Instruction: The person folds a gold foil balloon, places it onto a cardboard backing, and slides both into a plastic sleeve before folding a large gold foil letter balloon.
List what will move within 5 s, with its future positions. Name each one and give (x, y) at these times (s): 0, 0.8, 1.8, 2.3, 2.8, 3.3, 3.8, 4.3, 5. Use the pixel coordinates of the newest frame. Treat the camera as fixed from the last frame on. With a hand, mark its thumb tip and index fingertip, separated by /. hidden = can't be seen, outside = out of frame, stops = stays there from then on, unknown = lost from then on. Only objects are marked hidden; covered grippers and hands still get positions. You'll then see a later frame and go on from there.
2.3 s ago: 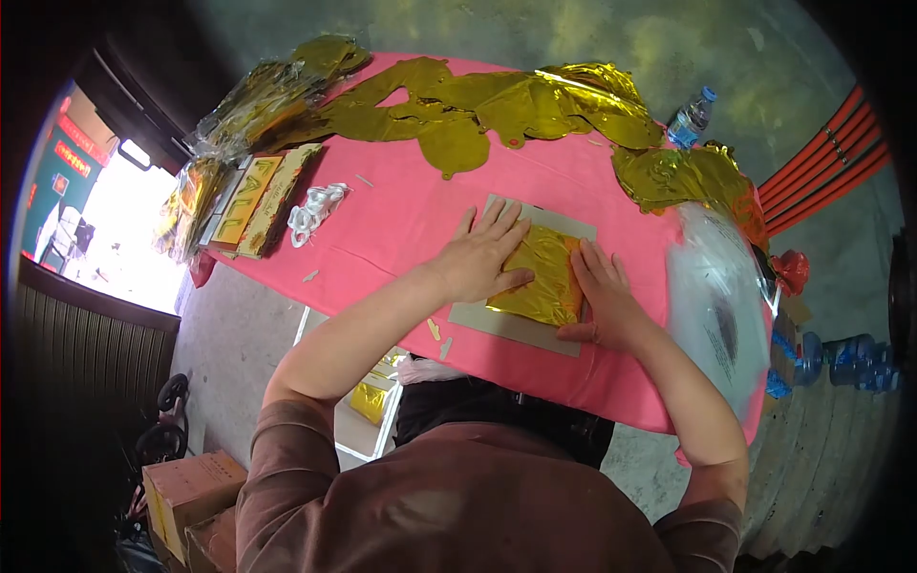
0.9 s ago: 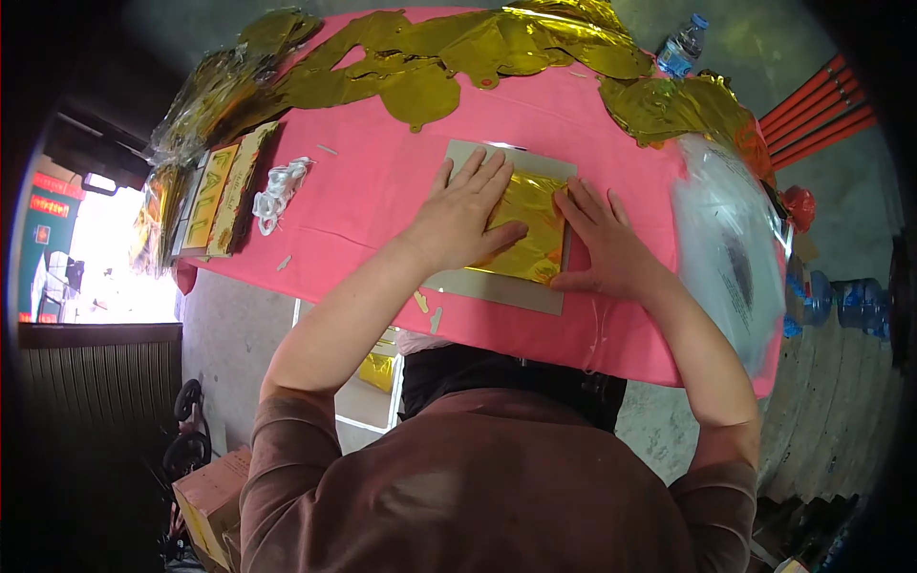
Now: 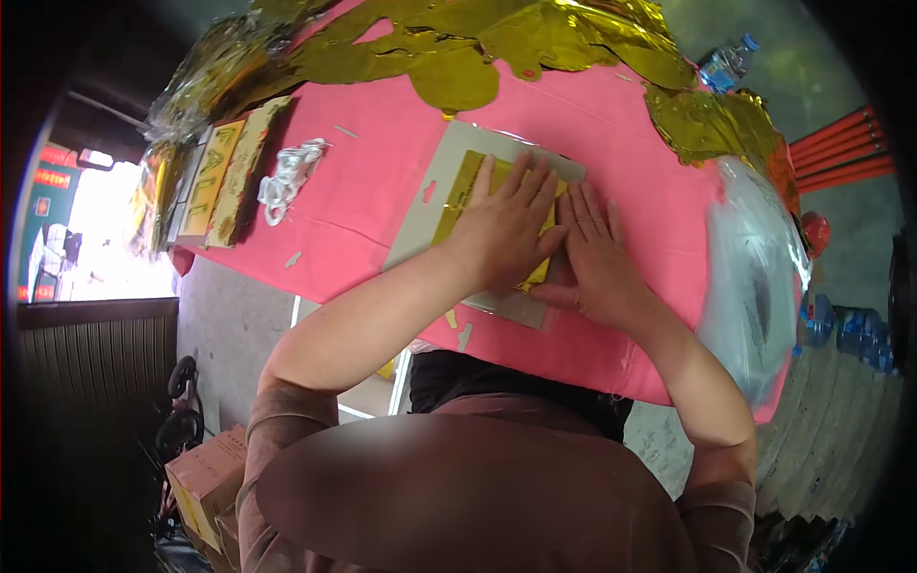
clear sleeve with cardboard backing and folded gold balloon: (484, 222) (528, 253) (506, 246) (502, 230) (510, 240) (549, 232) (557, 239) (554, 237) (547, 231)
thin clear plastic straw: hidden hidden hidden hidden hidden hidden hidden (634, 302) (620, 263)
left hand: (557, 231)/(547, 173) (544, 296)/(589, 219) (540, 375)/(549, 326) (541, 376)/(552, 319) (499, 336)/(505, 302) (563, 272)/(567, 253) (579, 270)/(578, 259) (582, 259)/(575, 254) (586, 265)/(576, 260)
right hand: (531, 294)/(565, 194) (613, 285)/(620, 247) (565, 290)/(566, 289) (554, 281)/(557, 281) (579, 294)/(581, 282) (708, 314)/(715, 303) (771, 276)/(773, 278) (649, 326)/(652, 319) (627, 278)/(638, 268)

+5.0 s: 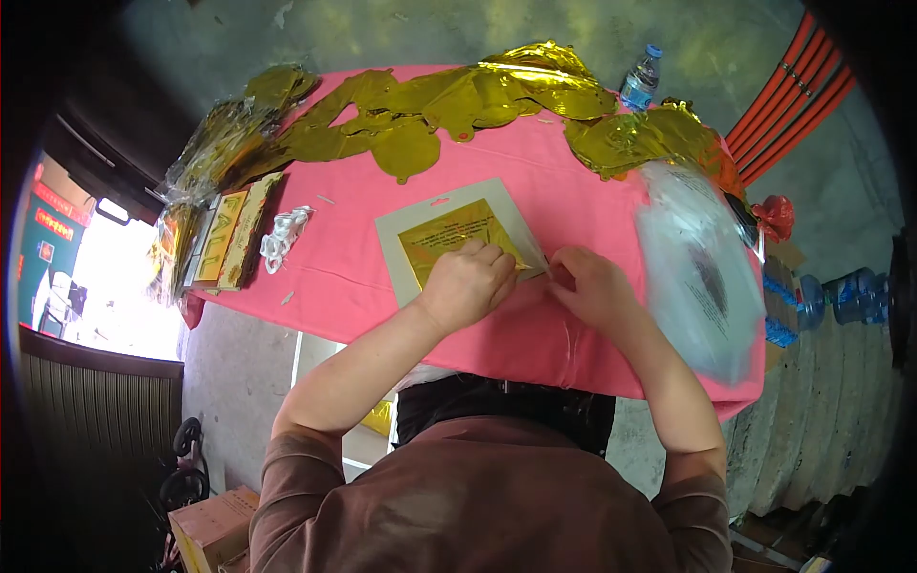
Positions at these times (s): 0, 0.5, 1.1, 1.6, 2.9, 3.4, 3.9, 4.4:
left hand: (512, 274)/(502, 272) (512, 276)/(501, 272) (502, 288)/(496, 281) (467, 224)/(465, 210) (481, 227)/(487, 208) (465, 254)/(472, 231) (459, 275)/(467, 251) (459, 280)/(470, 249)
right hand: (554, 281)/(561, 270) (552, 254)/(550, 249) (534, 251)/(523, 237) (530, 255)/(523, 245) (542, 286)/(535, 248) (500, 309)/(500, 295) (489, 315)/(489, 307) (479, 322)/(481, 312)

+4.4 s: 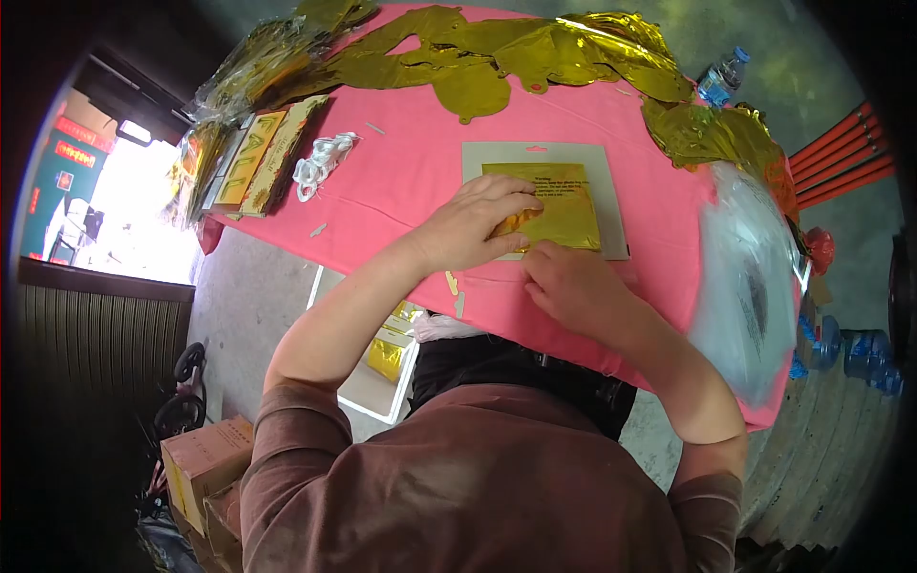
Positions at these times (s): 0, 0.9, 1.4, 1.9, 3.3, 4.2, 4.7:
clear sleeve with cardboard backing and folded gold balloon: (542, 203) (540, 204) (542, 204) (544, 205) (532, 235) (534, 227) (534, 226)
left hand: (519, 239)/(537, 208) (517, 241)/(537, 208) (519, 243)/(536, 209) (519, 242)/(539, 210) (494, 283)/(485, 280) (451, 217)/(439, 189) (496, 168)/(474, 160)
right hand: (532, 288)/(537, 278) (515, 284)/(509, 270) (495, 284)/(496, 275) (832, 272)/(830, 271) (617, 277)/(621, 276) (616, 273)/(628, 264) (619, 270)/(628, 256)

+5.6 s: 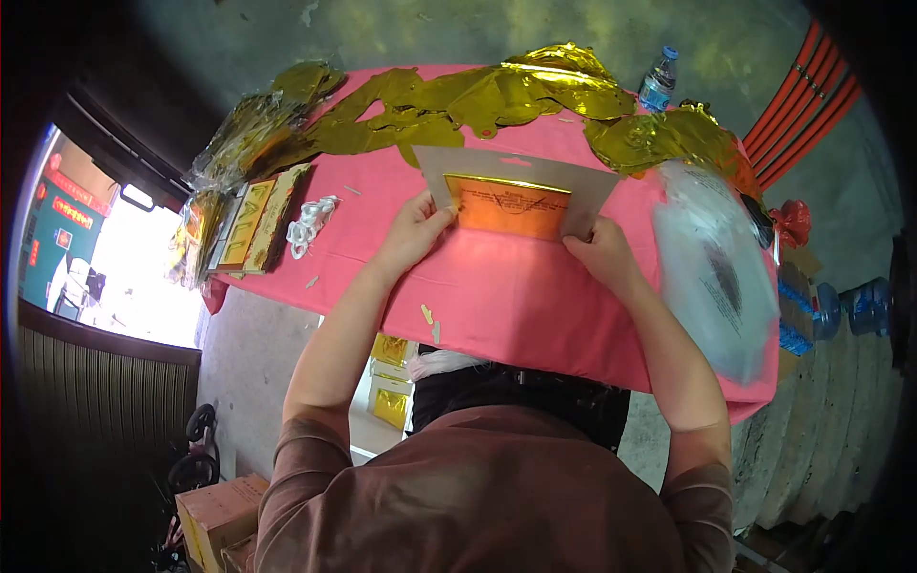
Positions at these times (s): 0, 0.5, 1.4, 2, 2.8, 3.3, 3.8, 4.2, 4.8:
clear sleeve with cardboard backing and folded gold balloon: (510, 199) (508, 184) (314, 395) (366, 409) hidden hidden hidden hidden hidden
left hand: (454, 208)/(461, 200) (443, 205)/(457, 193) (308, 420)/(313, 408) (349, 426)/(353, 431) (433, 189)/(430, 188) (440, 166)/(436, 164) (437, 154)/(426, 153) (381, 148)/(364, 143) (418, 146)/(412, 136)
right hand: (566, 240)/(569, 233) (570, 240)/(562, 233) (485, 279)/(479, 278) (484, 282)/(479, 281) (494, 266)/(486, 259) (460, 232)/(457, 224) (446, 170)/(443, 144) (446, 169)/(444, 149) (452, 156)/(452, 144)

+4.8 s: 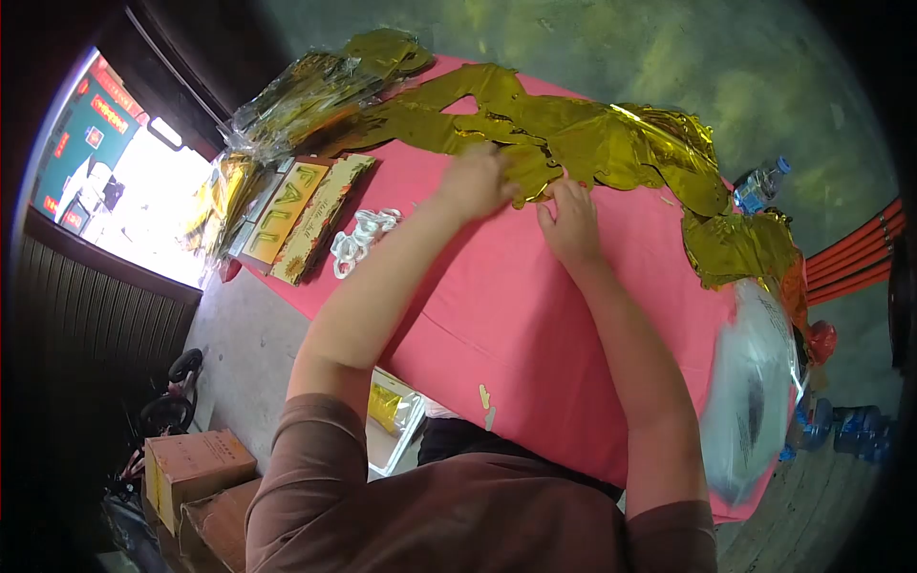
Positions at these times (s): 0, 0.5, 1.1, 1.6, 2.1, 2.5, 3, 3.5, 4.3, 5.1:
gold foil letter A balloon: (464, 126) (466, 126) (467, 127) (457, 64) (459, 41) (550, 299) (570, 344) (578, 322) stops
left hand: (513, 183)/(506, 168) (519, 182)/(518, 188) (520, 176)/(512, 182) outside unknown
right hand: (545, 205)/(549, 192) (554, 206)/(546, 192) (548, 207)/(543, 186) (545, 207)/(542, 184) (540, 208)/(541, 183) (614, 238)/(610, 222) (704, 256)/(699, 229) (642, 272)/(640, 255) (599, 168)/(622, 168) (579, 161)/(584, 145)

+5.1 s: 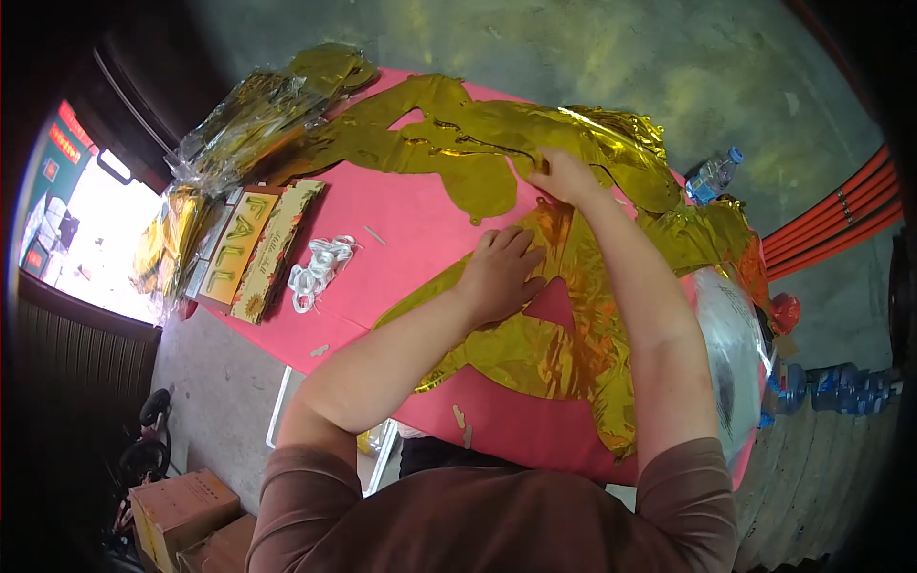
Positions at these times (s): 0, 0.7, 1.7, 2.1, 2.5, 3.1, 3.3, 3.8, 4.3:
gold foil letter L balloon: (576, 145) (584, 143) (572, 141) (581, 137) (588, 141) (587, 135) (654, 83) (768, 87) (719, 121)
left hand: (538, 286)/(542, 253) (539, 283)/(543, 249) (540, 282)/(543, 249) (544, 272)/(543, 238) (539, 212)/(543, 185) (527, 175)/(506, 150) (522, 169)/(500, 144) (518, 162)/(495, 137) (564, 178)/(546, 160)
right hand: (530, 169)/(534, 153) (555, 167)/(572, 176) (543, 166)/(541, 165) (564, 162)/(567, 160) (576, 169)/(576, 167) (633, 122)/(632, 115) (711, 94)/(711, 90) (850, 120)/(850, 113) (777, 143)/(774, 130)

